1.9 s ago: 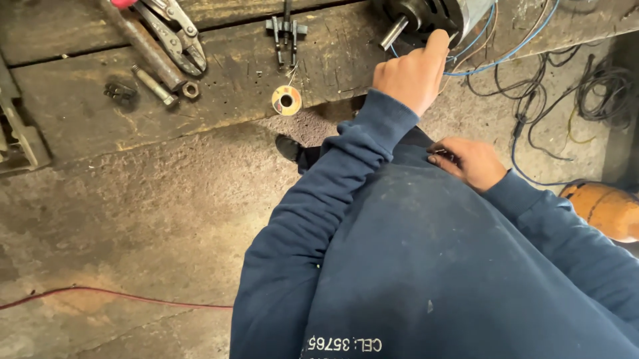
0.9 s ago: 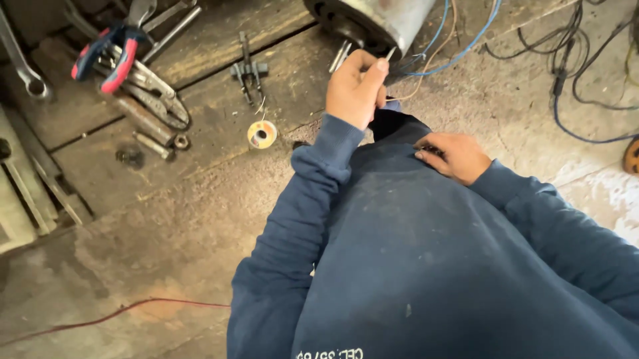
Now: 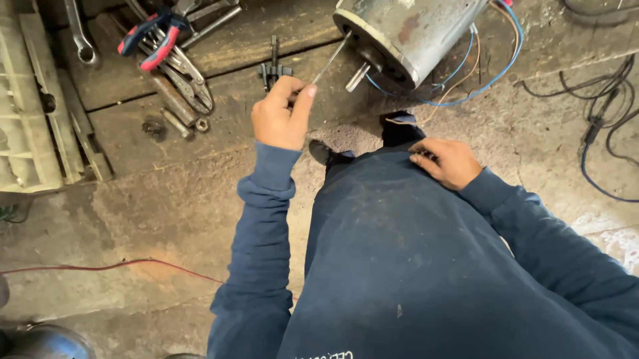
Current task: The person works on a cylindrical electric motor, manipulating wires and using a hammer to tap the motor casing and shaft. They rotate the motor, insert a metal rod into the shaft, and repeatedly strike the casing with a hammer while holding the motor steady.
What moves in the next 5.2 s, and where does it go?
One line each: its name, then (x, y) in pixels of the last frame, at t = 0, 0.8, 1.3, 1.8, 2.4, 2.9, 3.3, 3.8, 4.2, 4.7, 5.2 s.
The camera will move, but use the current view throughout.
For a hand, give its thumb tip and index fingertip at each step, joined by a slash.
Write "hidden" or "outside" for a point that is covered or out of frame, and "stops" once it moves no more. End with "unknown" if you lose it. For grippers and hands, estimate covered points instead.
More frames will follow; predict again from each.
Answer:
grey cylindrical electric motor with wires: (414, 28) (414, 28) (414, 28) (414, 28) (414, 28) (414, 28) (414, 28) (416, 24) (430, 3) (401, 5) (392, 22)
long thin metal bolt: (329, 63) (325, 54) (331, 57) (333, 50) (341, 33) (341, 30) (343, 31) hidden hidden hidden hidden
left hand: (310, 88)/(305, 92) (310, 82)/(307, 83) (319, 86)/(316, 84) (323, 68)/(322, 76) (335, 41)/(332, 51) (332, 37)/(330, 52) (340, 42)/(331, 51) (329, 6)/outside outside (373, 33)/(336, 18) (380, 21)/(330, 25)
right hand: (415, 157)/(413, 150) (423, 145)/(420, 137) (424, 148)/(423, 138) (422, 150)/(423, 142) (425, 148)/(426, 141) (426, 145)/(427, 139) (426, 143)/(427, 135) (437, 145)/(439, 138) (447, 138)/(448, 131) (537, 33)/(537, 19) outside

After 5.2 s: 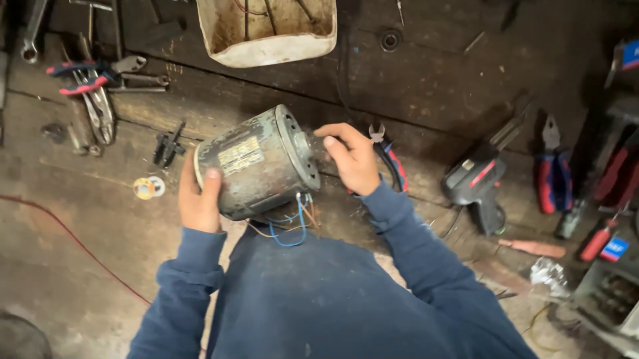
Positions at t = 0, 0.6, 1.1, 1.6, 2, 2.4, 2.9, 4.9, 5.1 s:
left hand: (218, 168)/(192, 148) (189, 166)/(189, 167) (207, 168)/(200, 166) (229, 173)/(198, 155) (246, 173)/(194, 147) (244, 174)/(192, 145) (244, 175)/(188, 144) (170, 122)/(217, 112) (174, 123)/(230, 124)
right hand: (328, 138)/(319, 133) (292, 130)/(290, 115) (291, 130)/(286, 114) (296, 137)/(293, 118) (346, 142)/(333, 126) (335, 138)/(317, 126) (338, 135)/(331, 124) unknown

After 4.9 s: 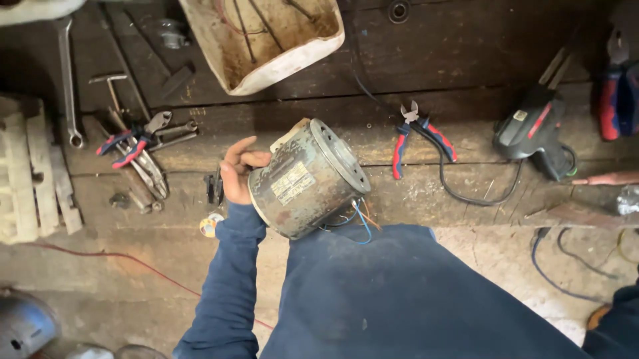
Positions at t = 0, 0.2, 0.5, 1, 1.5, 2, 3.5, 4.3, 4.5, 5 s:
small steel sledge hammer: hidden (607, 144) (422, 158) (393, 172) (394, 175) (441, 146) (401, 171) (469, 58) stops
left hand: (217, 166)/(252, 142) (221, 167)/(268, 149) (221, 162)/(268, 155) (222, 160)/(268, 154) (223, 161)/(267, 156) (225, 158)/(268, 155) (231, 157)/(270, 156) (235, 156)/(267, 156) (237, 155)/(269, 153) (241, 155)/(272, 152)

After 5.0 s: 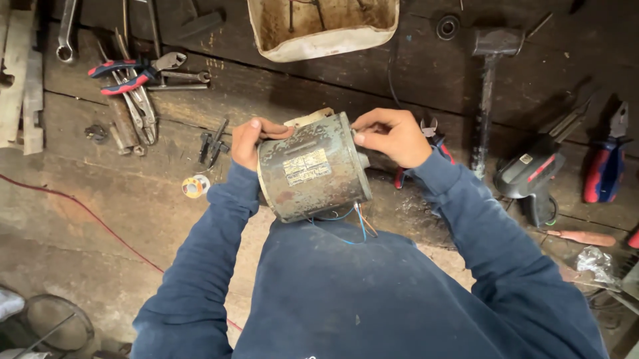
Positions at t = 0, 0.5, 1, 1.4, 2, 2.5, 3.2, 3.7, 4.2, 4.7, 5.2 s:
grey cylindrical electric motor with wires: (313, 167) (312, 167) (311, 167) (311, 168) (311, 167) (319, 169) (315, 159) (316, 154) (325, 163) (320, 205) (319, 178)
left hand: (256, 120)/(287, 126) (260, 120)/(289, 126) (260, 121)/(286, 126) (261, 122)/(287, 126) (261, 120)/(287, 124) (263, 185)/(259, 175) (271, 195)/(264, 178) (276, 193)/(275, 180) (282, 202)/(266, 185) (275, 200)/(258, 186) (279, 157)/(274, 160)
right hand: (357, 140)/(356, 125) (350, 132)/(350, 125) (348, 126)/(353, 129) (358, 110)/(354, 129) (352, 118)/(357, 133) (399, 153)/(399, 163) (390, 220)/(392, 219) (372, 210)/(377, 196) (343, 208)/(367, 184) (341, 232)/(369, 245) (341, 182)/(372, 203)

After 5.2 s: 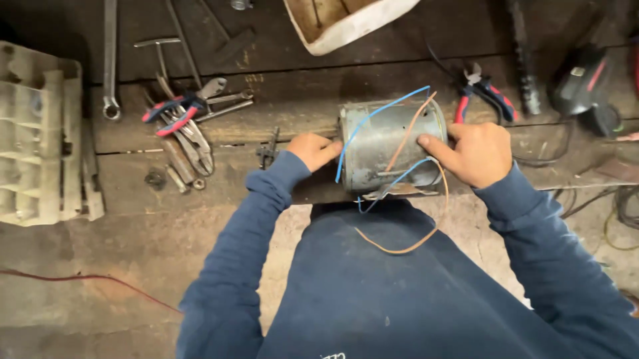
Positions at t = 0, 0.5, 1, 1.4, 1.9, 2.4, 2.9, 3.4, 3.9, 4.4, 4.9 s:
grey cylindrical electric motor with wires: (391, 146) (389, 142) (389, 142) (389, 142) (389, 142) (389, 135) (380, 141) (381, 136) (380, 139) (378, 142) (383, 145)
small steel sledge hammer: (521, 50) (521, 50) (521, 50) (521, 50) (511, 104) (500, 160) (490, 216) (466, 188) (446, 184) (450, 222) (470, 231)
long thin metal bolt: hidden hidden hidden outside (307, 167) (355, 120) (319, 129) stops
left hand: (342, 142)/(332, 151) outside/(299, 3) outside outside (324, 164)/(334, 162) (377, 126)/(383, 127) (350, 130)/(359, 144) (347, 126)/(355, 145) (347, 126)/(355, 145) (344, 124)/(353, 144) (344, 130)/(356, 148)
right hand: (423, 136)/(459, 146) (452, 159)/(456, 150) (460, 238)/(461, 235) (490, 203)/(486, 196) (519, 68)/(536, 58) unknown

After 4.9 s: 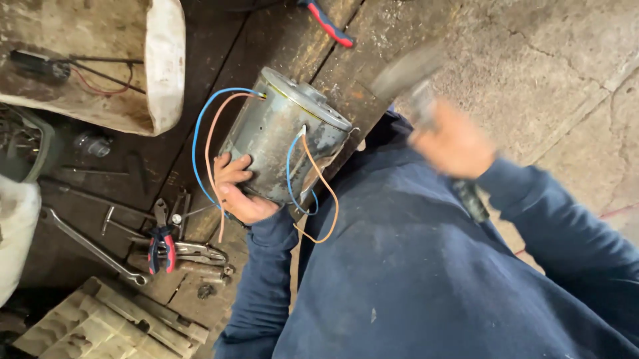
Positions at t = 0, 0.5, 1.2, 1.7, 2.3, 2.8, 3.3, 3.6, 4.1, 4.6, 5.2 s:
small steel sledge hammer: (435, 125) (464, 82) (398, 137) (415, 107) (389, 135) (425, 150) (429, 135) (418, 127) (384, 20) (372, 32) (372, 32)
long thin metal bolt: (199, 210) (200, 214) (201, 215) (206, 212) (204, 214) (209, 213) (206, 213) (204, 210) (267, 263) (355, 247) (317, 261)
left hand: (218, 191)/(251, 181) (220, 192)/(252, 184) (222, 193)/(252, 182) (221, 194)/(253, 183) (223, 195)/(255, 186) (224, 197)/(257, 185) (222, 197)/(255, 186) (221, 195)/(254, 182) (274, 264)/(260, 251) (342, 272)/(335, 268) (279, 295)/(279, 290)
right hand: (418, 135)/(419, 119) (433, 109)/(437, 90) (392, 148)/(393, 140) (396, 118)/(396, 111) (375, 153)/(382, 136) (405, 151)/(417, 140) (403, 143)/(419, 134) (399, 140)/(409, 132) (383, 36)/(374, 14) (368, 228)/(379, 213) (360, 232)/(356, 218)

